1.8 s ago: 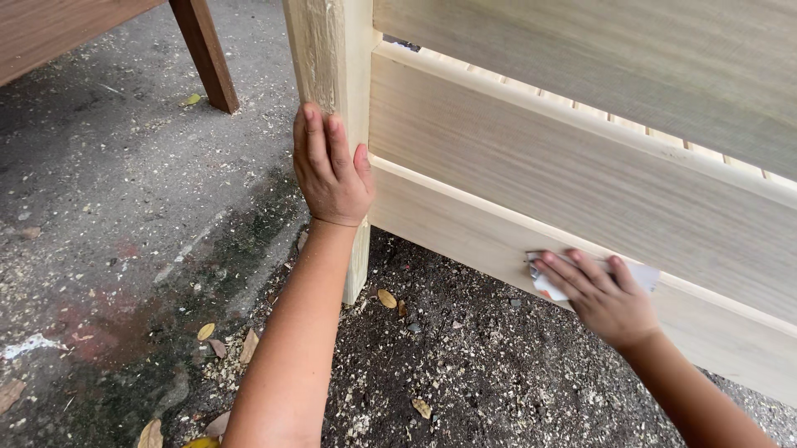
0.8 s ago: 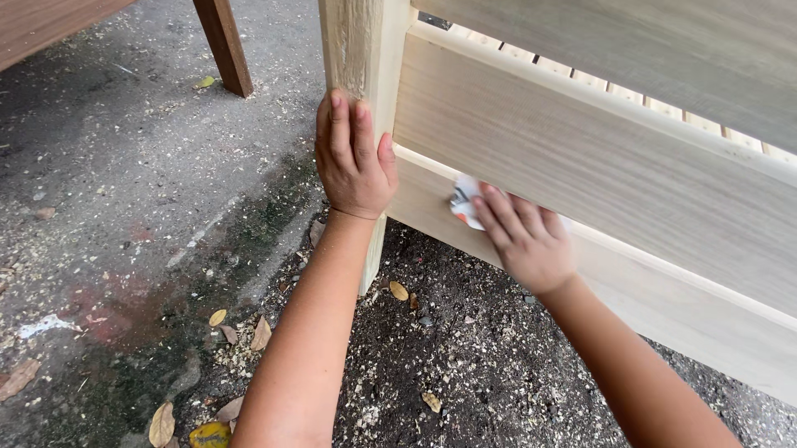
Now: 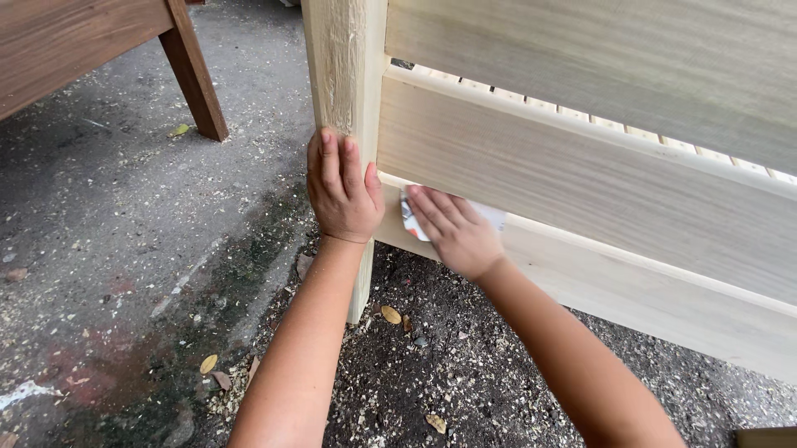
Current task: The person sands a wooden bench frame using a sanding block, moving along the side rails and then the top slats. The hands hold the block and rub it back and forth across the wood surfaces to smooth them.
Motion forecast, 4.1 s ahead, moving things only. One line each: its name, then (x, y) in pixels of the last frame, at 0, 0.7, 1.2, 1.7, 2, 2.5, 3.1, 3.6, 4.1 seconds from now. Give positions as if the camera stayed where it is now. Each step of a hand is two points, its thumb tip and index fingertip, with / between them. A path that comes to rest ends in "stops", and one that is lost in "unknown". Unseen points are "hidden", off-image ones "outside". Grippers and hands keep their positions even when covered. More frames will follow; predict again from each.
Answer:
orange sandpaper with white backing: (448, 217) (455, 220) (443, 220) (524, 247) (495, 255) (493, 273) (477, 268) (469, 265) (472, 264)
left hand: (371, 163)/(348, 138) (381, 170)/(361, 144) (381, 172)/(363, 142) (383, 191)/(362, 162) (385, 194)/(367, 165) (387, 210)/(369, 184) (386, 217)/(369, 192) stops
right hand: (436, 231)/(417, 198) (432, 237)/(410, 205) (412, 223)/(397, 190) (489, 253)/(476, 228) (474, 264)/(448, 242) (466, 282)/(439, 263) (452, 278)/(427, 260) (444, 275)/(419, 261) (449, 279)/(422, 264)

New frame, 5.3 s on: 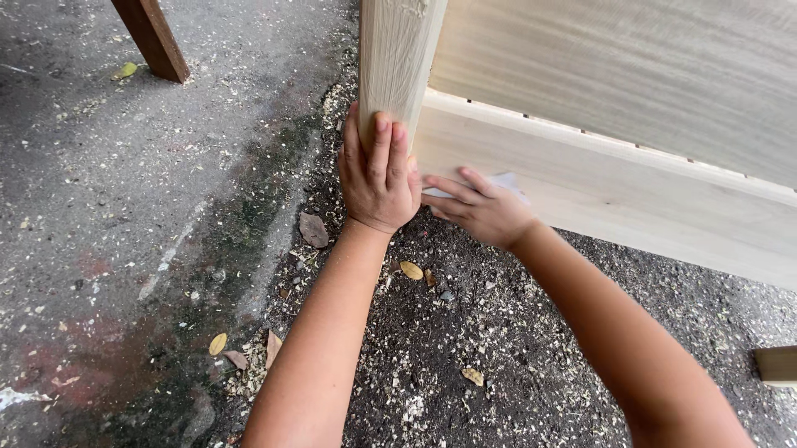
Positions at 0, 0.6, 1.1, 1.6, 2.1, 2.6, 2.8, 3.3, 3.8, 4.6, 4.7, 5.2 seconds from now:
orange sandpaper with white backing: (473, 190) (546, 212) (586, 225) (544, 208) (479, 176) (502, 241) (529, 232) (533, 245) (431, 141) (425, 147) (416, 130) (470, 162)
left hand: (409, 159)/(399, 126) (411, 157)/(401, 124) (410, 160)/(398, 124) (409, 159)/(397, 126) (408, 159)/(400, 128) (409, 156)/(397, 118) (411, 147)/(393, 110) (528, 227)/(510, 232) (453, 133)/(438, 135) (441, 171)/(425, 107) (432, 165)/(413, 100) (495, 154)/(487, 112)
right hand: (459, 219)/(432, 204) (519, 228)/(488, 214) (557, 233)/(521, 222) (509, 208)/(474, 193) (452, 184)/(427, 164) (480, 261)/(461, 235) (533, 239)/(529, 222) (565, 217)/(547, 210) (613, 195)/(612, 160) (605, 169)/(634, 155) (608, 168)/(639, 156) (606, 166)/(635, 151)

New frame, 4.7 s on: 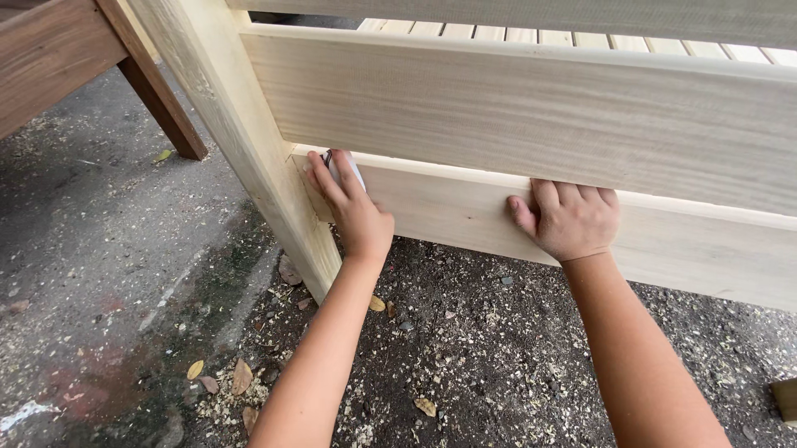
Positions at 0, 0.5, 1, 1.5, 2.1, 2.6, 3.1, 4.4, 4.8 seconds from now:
orange sandpaper with white backing: (344, 177) (386, 197) (400, 211) (395, 210) (335, 202) (393, 207) (379, 227) (326, 190) (391, 207)
left hand: (367, 204)/(333, 153) (409, 190)/(391, 155) (419, 193)/(382, 170) (419, 197)/(377, 173) (356, 195)/(319, 188) (410, 195)/(376, 171) (388, 207)/(350, 194) (351, 185)/(309, 169) (407, 199)/(386, 171)

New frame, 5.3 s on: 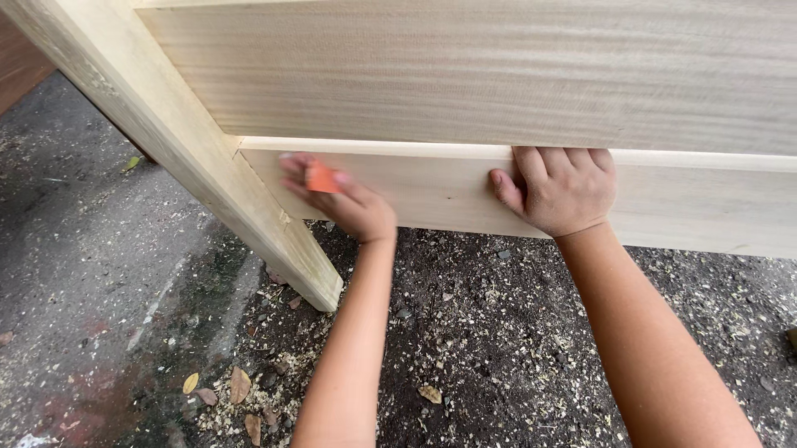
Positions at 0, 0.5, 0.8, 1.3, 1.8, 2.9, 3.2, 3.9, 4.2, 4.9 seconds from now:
orange sandpaper with white backing: (319, 178) (289, 172) (417, 191) (398, 184) (397, 198) (296, 224) (421, 232) (317, 224) (410, 232) (301, 195)
left hand: (336, 169)/(300, 150) (312, 173)/(277, 157) (450, 194)/(437, 157) (442, 188)/(434, 151) (412, 193)/(368, 179) (291, 212)/(319, 192) (408, 224)/(418, 214) (308, 205)/(334, 181) (411, 217)/(385, 224) (310, 176)/(267, 177)

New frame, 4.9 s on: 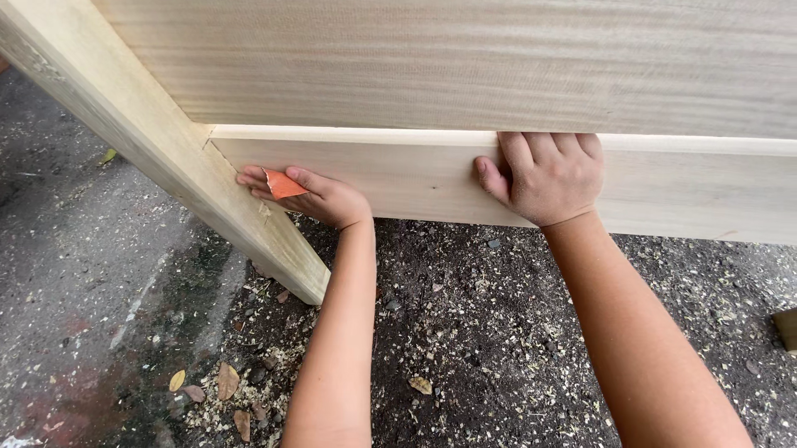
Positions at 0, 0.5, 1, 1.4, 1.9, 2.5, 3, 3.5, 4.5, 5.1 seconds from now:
orange sandpaper with white backing: (284, 185) (273, 179) (303, 183) (399, 193) (438, 186) (431, 192) (428, 187) (345, 177) (280, 197) (286, 219)
left hand: (292, 165)/(248, 167) (284, 166)/(232, 159) (325, 168)/(275, 142) (443, 197)/(448, 171) (483, 188)/(481, 153) (477, 190)/(456, 153) (475, 175)/(444, 139) (366, 168)/(320, 145) (304, 177)/(284, 179) (309, 204)/(308, 202)
right hand: (479, 152)/(508, 123) (479, 153)/(504, 131) (480, 151)/(504, 129) (488, 149)/(505, 130) stops

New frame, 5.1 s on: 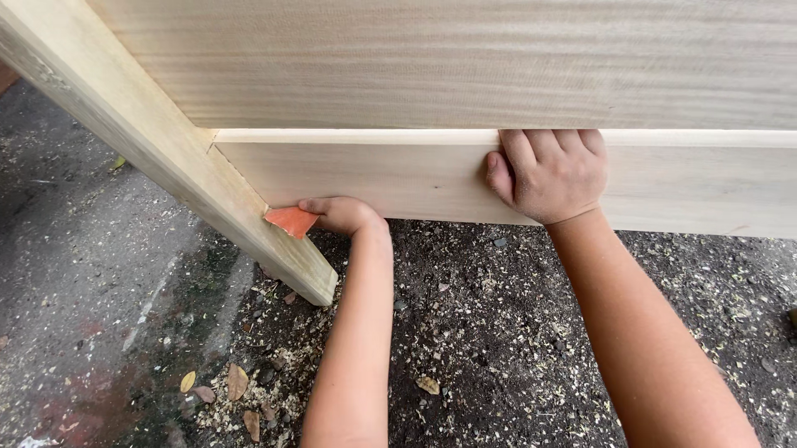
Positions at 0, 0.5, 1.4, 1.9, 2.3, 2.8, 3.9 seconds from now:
orange sandpaper with white backing: (293, 220) (319, 225) (341, 221) (283, 224) (415, 228) (426, 230) (335, 179)
left hand: (315, 205)/(314, 203) (306, 210)/(312, 205) (334, 204)/(349, 192) (276, 204)/(301, 180) (405, 209)/(430, 189) (419, 216)/(431, 200) (355, 160)/(306, 125)

